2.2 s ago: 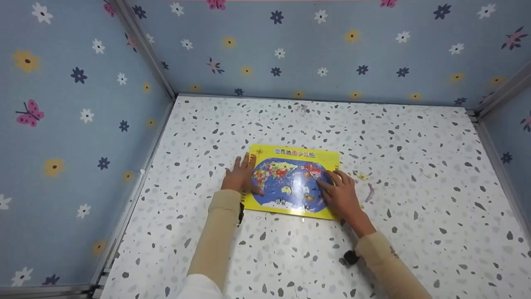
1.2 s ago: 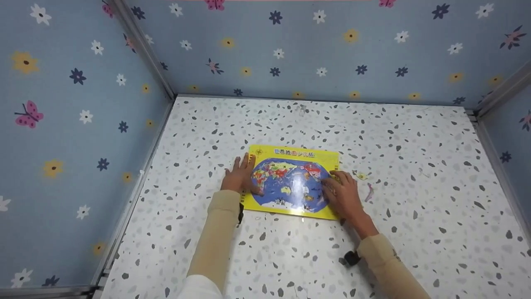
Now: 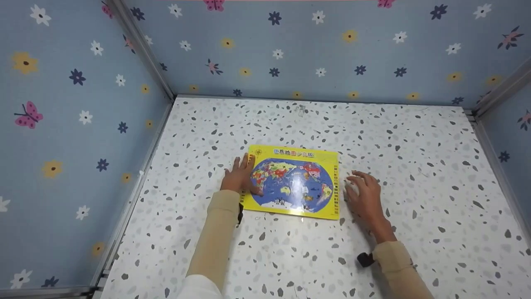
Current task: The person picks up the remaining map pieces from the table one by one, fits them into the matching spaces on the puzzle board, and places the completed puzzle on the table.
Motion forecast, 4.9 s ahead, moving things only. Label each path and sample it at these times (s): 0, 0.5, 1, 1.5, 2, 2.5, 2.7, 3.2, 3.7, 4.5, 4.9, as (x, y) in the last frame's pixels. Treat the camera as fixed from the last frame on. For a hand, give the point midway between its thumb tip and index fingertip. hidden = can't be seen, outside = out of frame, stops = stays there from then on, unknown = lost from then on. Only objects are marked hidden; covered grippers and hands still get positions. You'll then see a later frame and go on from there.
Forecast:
long pink puzzle piece: (370, 193) (370, 193) (370, 193) (370, 194) (370, 194) (367, 193) (363, 192) (355, 191) (345, 190) (329, 195) (324, 197)
right hand: (340, 179) (354, 180) (360, 185) (360, 188) (361, 189) (360, 188) (356, 186) (346, 184) (336, 185) (321, 190) (315, 191)

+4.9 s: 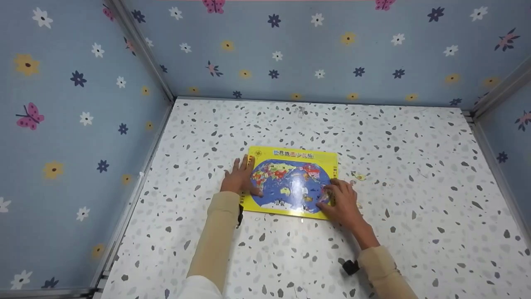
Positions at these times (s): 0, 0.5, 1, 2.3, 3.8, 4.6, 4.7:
right hand: (315, 192) (313, 193) (315, 192) (314, 193) (353, 173) stops

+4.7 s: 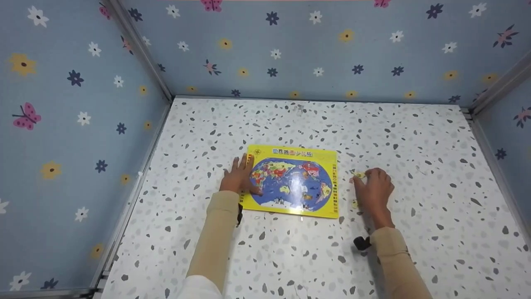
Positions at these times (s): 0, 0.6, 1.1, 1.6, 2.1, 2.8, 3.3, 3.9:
yellow-green puzzle piece: (360, 175) (360, 175) (360, 174) (359, 174) (354, 175) (344, 181) (333, 187) (328, 189)
right hand: (354, 171) (355, 170) (356, 170) (354, 170) (350, 170) (339, 177) (332, 182) (328, 183)

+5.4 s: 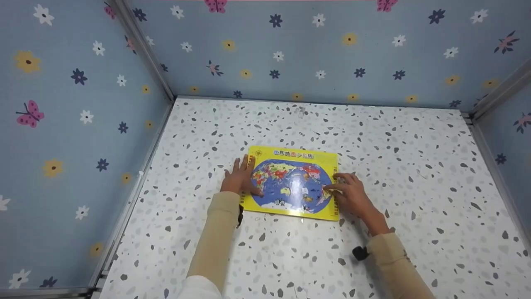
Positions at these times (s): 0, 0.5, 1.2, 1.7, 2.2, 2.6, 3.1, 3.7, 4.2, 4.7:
right hand: (321, 187) (321, 184) (320, 186) (320, 187) (320, 188) (320, 188) (320, 188) (321, 189) (327, 185) (336, 183)

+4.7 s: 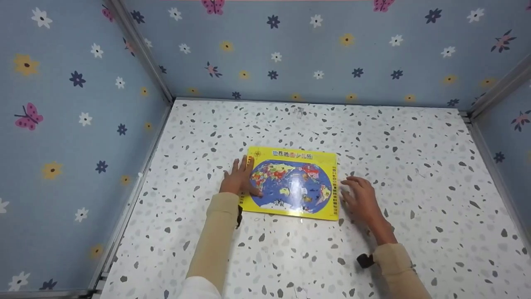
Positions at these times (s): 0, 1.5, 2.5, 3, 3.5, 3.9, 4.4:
small pink puzzle piece: hidden (351, 182) (351, 183) (345, 182) (339, 182) (333, 183) (328, 185)
right hand: (335, 183) (345, 179) (345, 181) (340, 178) (334, 179) (328, 179) (322, 181)

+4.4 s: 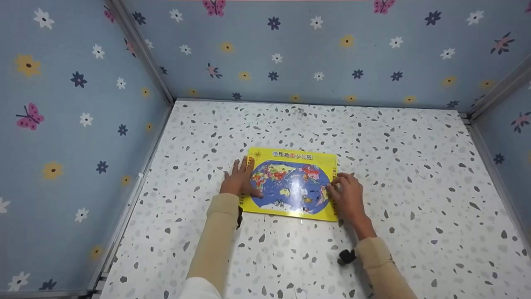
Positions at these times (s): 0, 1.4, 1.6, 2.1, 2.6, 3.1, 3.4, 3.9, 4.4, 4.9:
yellow-green puzzle piece: (354, 207) (354, 207) (354, 207) (354, 207) (354, 207) (354, 207) (354, 207) (356, 207) (355, 206) (346, 198)
right hand: (323, 182) (321, 183) (321, 185) (327, 185) (335, 188) (342, 194) (344, 199) (349, 203) (348, 202) (340, 194)

